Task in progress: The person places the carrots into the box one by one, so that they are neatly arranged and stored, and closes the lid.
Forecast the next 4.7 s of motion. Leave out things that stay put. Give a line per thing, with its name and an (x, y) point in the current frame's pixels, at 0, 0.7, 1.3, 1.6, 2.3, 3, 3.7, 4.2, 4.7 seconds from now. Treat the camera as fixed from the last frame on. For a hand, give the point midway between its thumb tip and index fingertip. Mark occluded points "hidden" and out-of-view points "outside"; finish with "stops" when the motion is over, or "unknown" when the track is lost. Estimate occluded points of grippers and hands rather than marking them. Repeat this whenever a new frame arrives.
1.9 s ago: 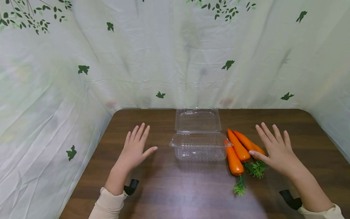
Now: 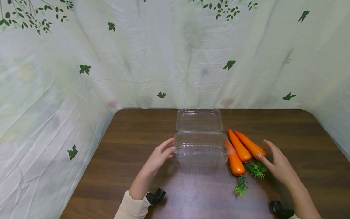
orange carrot with green leaves: (252, 145) (252, 145) (252, 145) (253, 146) (255, 141) (242, 135) (218, 139) (209, 142) (201, 144)
left hand: (170, 143) (169, 152) (168, 158) stops
right hand: (255, 147) (256, 150) (255, 152) (257, 152) (260, 147) (249, 140) (225, 142) (214, 143) (206, 144)

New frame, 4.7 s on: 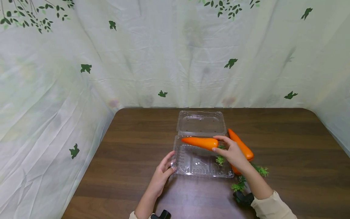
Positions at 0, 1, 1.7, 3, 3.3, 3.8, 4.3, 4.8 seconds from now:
right hand: (207, 143) (206, 142) (214, 137) (240, 145) (242, 147) (243, 150) (242, 152) (245, 151)

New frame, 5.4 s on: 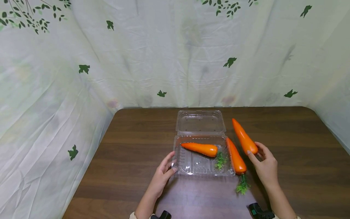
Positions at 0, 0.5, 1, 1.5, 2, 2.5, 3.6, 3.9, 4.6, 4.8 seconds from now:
orange carrot with green leaves: (246, 139) (242, 136) (235, 134) (219, 137) (205, 144) (199, 149) (197, 155) (199, 160) stops
right hand: (246, 147) (244, 145) (238, 143) (225, 143) (211, 145) (204, 150) (204, 146) (213, 141) (237, 145) (240, 148)

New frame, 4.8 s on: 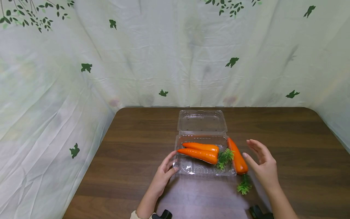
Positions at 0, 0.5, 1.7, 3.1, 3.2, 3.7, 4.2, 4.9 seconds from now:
orange carrot with green leaves: (238, 158) (238, 158) (237, 157) (241, 143) (238, 141) (220, 140) (207, 142) (201, 149)
right hand: (241, 148) (241, 156) (236, 163) (243, 150) (241, 148) (224, 144) (211, 144) (203, 148)

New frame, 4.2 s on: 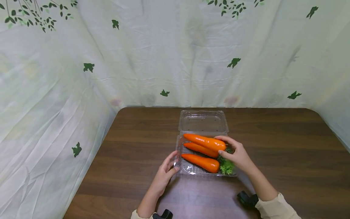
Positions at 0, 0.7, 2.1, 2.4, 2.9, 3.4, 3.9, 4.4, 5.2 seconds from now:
orange carrot with green leaves: (208, 142) (202, 149) (203, 152) stops
right hand: (212, 144) (204, 149) (223, 134) (227, 131) (227, 126) (224, 126) (223, 125) (225, 123) (228, 130)

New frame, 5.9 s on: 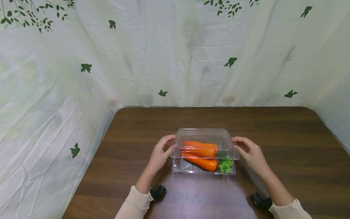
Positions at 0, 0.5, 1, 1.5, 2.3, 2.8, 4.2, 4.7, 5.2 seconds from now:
left hand: (171, 141) (171, 145) (171, 142) (171, 143) (171, 144) (168, 148) (174, 154) (175, 155) (168, 157)
right hand: (228, 143) (229, 152) (223, 162) (218, 162) (220, 161) (223, 162) (221, 158) (228, 157) (226, 160)

